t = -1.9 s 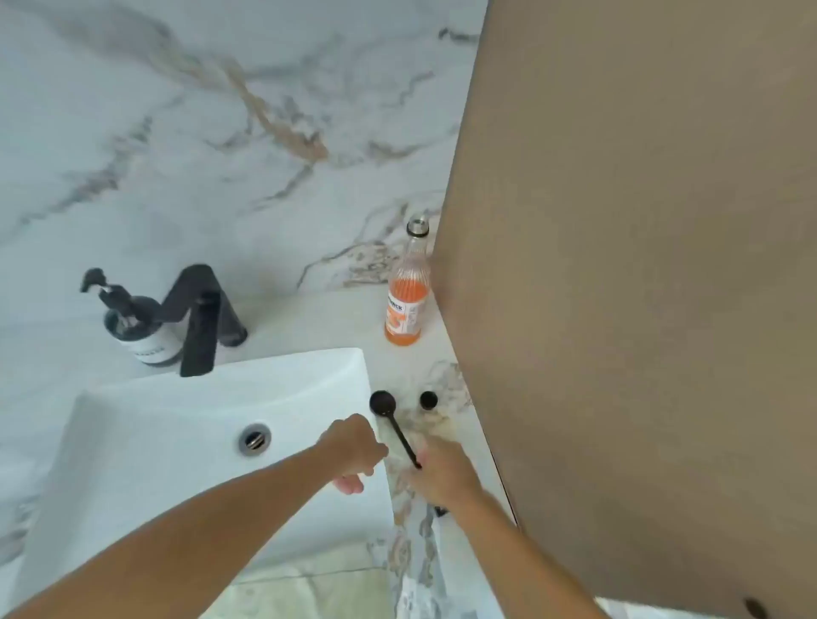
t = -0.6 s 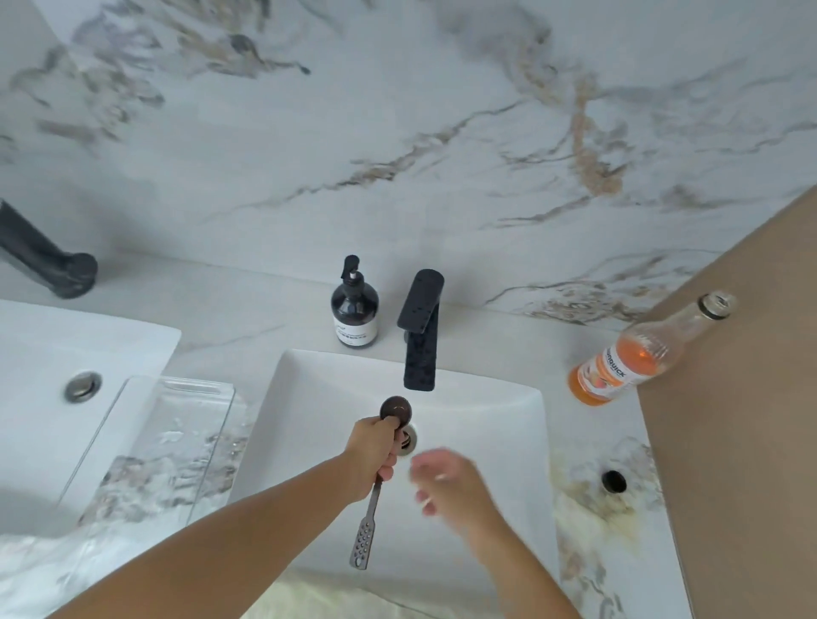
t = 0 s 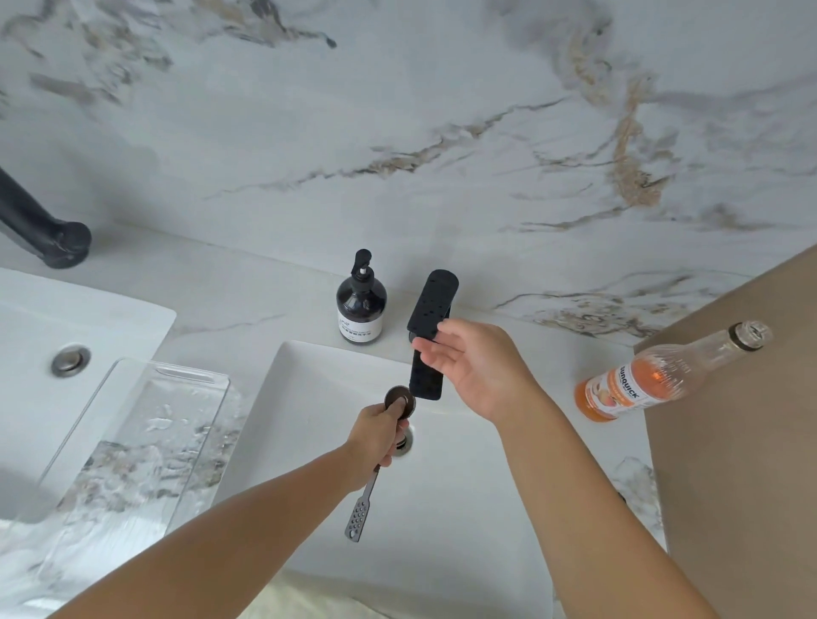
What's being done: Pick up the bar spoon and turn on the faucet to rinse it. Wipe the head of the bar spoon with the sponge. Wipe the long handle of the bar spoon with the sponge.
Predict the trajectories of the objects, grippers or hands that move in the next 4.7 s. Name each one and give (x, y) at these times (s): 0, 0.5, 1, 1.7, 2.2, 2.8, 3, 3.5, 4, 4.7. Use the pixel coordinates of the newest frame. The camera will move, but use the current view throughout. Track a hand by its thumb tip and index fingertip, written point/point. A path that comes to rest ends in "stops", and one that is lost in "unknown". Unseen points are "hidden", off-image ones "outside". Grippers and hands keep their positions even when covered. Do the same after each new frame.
dark long-handled bar spoon: (374, 470) (386, 471) (418, 463) (422, 473) (424, 455) (442, 451) (462, 428) (465, 371) (466, 387) (478, 418)
left hand: (400, 407)/(399, 426) (405, 416)/(412, 428) (421, 405)/(425, 409) (412, 408)/(427, 408) (405, 402)/(411, 404) (400, 412)/(415, 409) (399, 425)/(423, 422) (398, 401)/(416, 400) (414, 406)/(427, 418) (407, 414)/(429, 398)
right hand: (439, 329)/(426, 327) (442, 305)/(433, 305) (410, 484)/(403, 496) (408, 475)/(428, 524) (420, 461)/(448, 498) (444, 452)/(478, 492) (477, 427)/(502, 424) (451, 382)/(436, 390) (438, 396)/(430, 391) (444, 406)/(443, 405)

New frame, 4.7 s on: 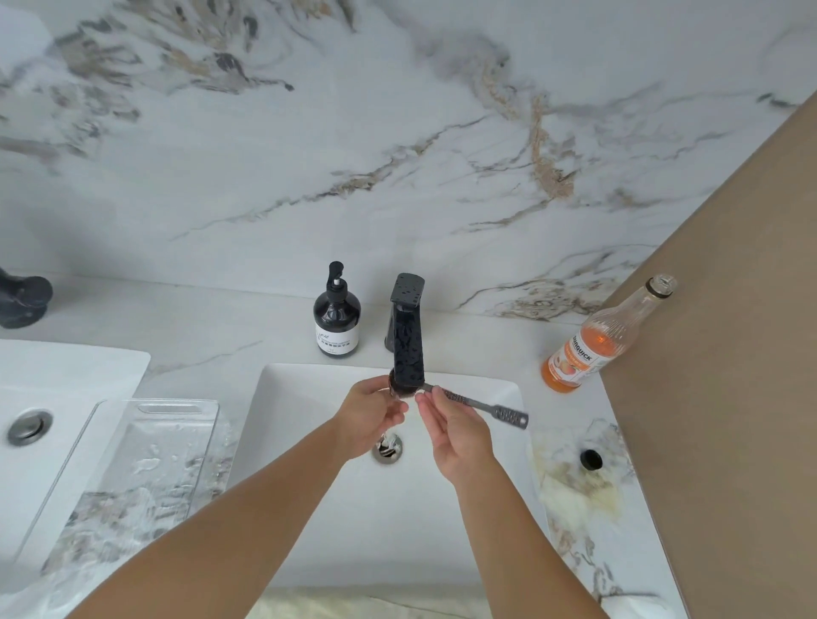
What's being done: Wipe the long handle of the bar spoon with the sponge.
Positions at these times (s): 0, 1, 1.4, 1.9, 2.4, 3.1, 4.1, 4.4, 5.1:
dark long-handled bar spoon: (460, 400) (457, 437) (463, 418) (457, 391) (461, 380) (446, 395) (456, 366) (452, 377) (392, 398)
left hand: (395, 408)/(413, 391) (405, 398)/(414, 406) (403, 395)/(410, 409) (396, 398)/(407, 419) (402, 402)/(412, 417) (392, 423)/(411, 411) (398, 396)/(416, 378) (403, 409)/(412, 382) (343, 423)/(348, 394)
right hand: (428, 393)/(427, 393) (425, 421)/(424, 426) (430, 408)/(429, 409) (408, 395)/(411, 412) (411, 400)/(413, 395) (404, 405)/(402, 398) (414, 376)/(418, 370) (415, 382)/(407, 375) (406, 389)/(404, 389)

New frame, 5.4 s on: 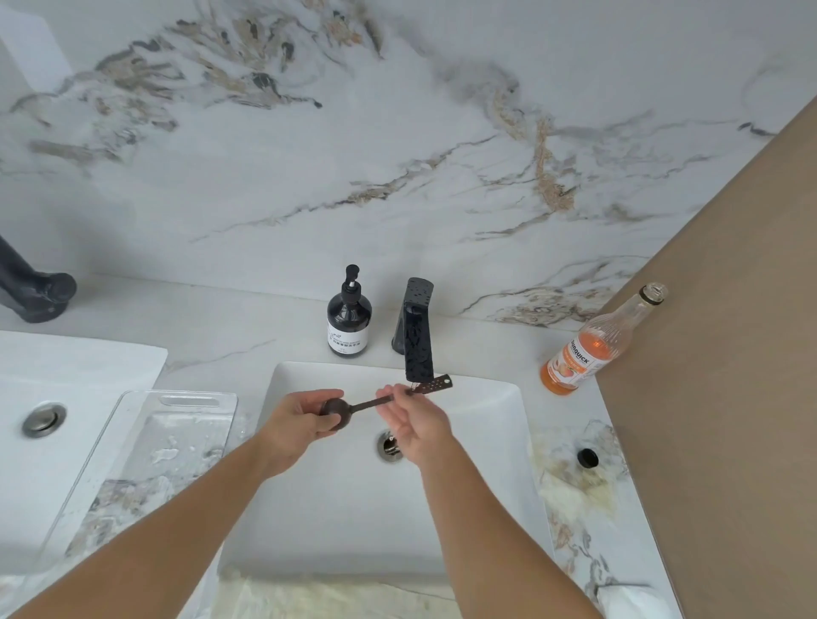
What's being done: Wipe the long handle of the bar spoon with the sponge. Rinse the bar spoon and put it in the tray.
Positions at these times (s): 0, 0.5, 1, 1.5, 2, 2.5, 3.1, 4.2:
dark long-handled bar spoon: (386, 400) (371, 403) (392, 394) (441, 398) (449, 434) (440, 450) (428, 459) (476, 385)
left hand: (335, 425)/(342, 398) (319, 398)/(326, 393) (326, 371)/(343, 405) (381, 380)/(389, 391) (401, 387)/(415, 393) (400, 396)/(426, 398) (395, 398)/(422, 404) (496, 361)/(513, 325)
right hand: (390, 390)/(391, 390) (431, 414)/(433, 396) (450, 385)/(448, 384) (496, 400)/(496, 399) (500, 482)/(498, 478) (481, 506)/(479, 503) (435, 334)/(411, 298) (453, 365)/(474, 405)

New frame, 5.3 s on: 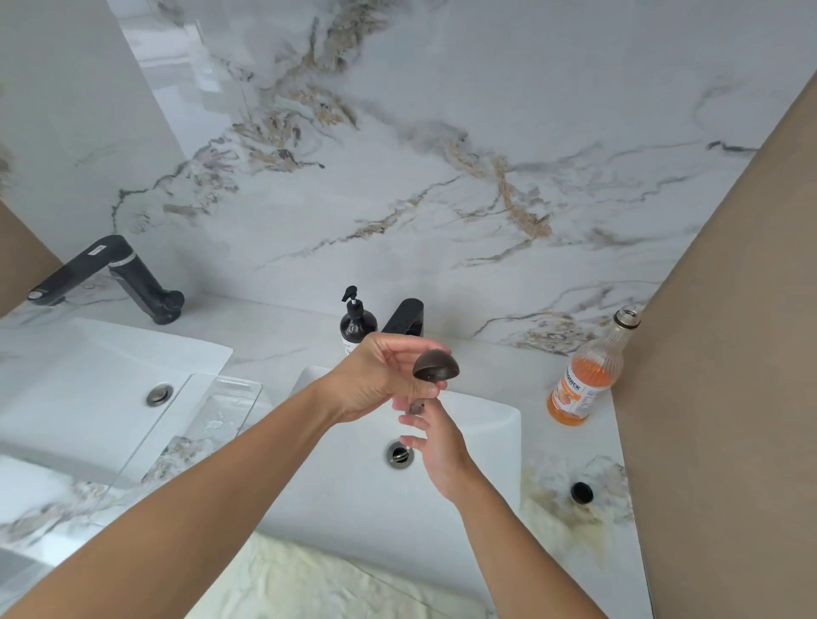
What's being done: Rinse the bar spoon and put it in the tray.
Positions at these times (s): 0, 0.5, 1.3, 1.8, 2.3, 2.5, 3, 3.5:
dark long-handled bar spoon: (425, 387) (436, 399) (275, 412) (201, 403) (187, 447) (193, 450) stops
left hand: (438, 394)/(450, 360) (448, 406)/(469, 377) (306, 393)/(297, 362) (223, 373)/(231, 370) (207, 415)/(211, 424) (211, 425)/(215, 431) (213, 428)/(211, 432) (204, 428)/(196, 438)
right hand: (416, 391)/(395, 400) (391, 410)/(396, 380) (256, 453)/(252, 443) (173, 429)/(184, 431) (168, 468)/(179, 466) (180, 470)/(180, 465) (174, 467)/(186, 467) (183, 459)/(194, 465)

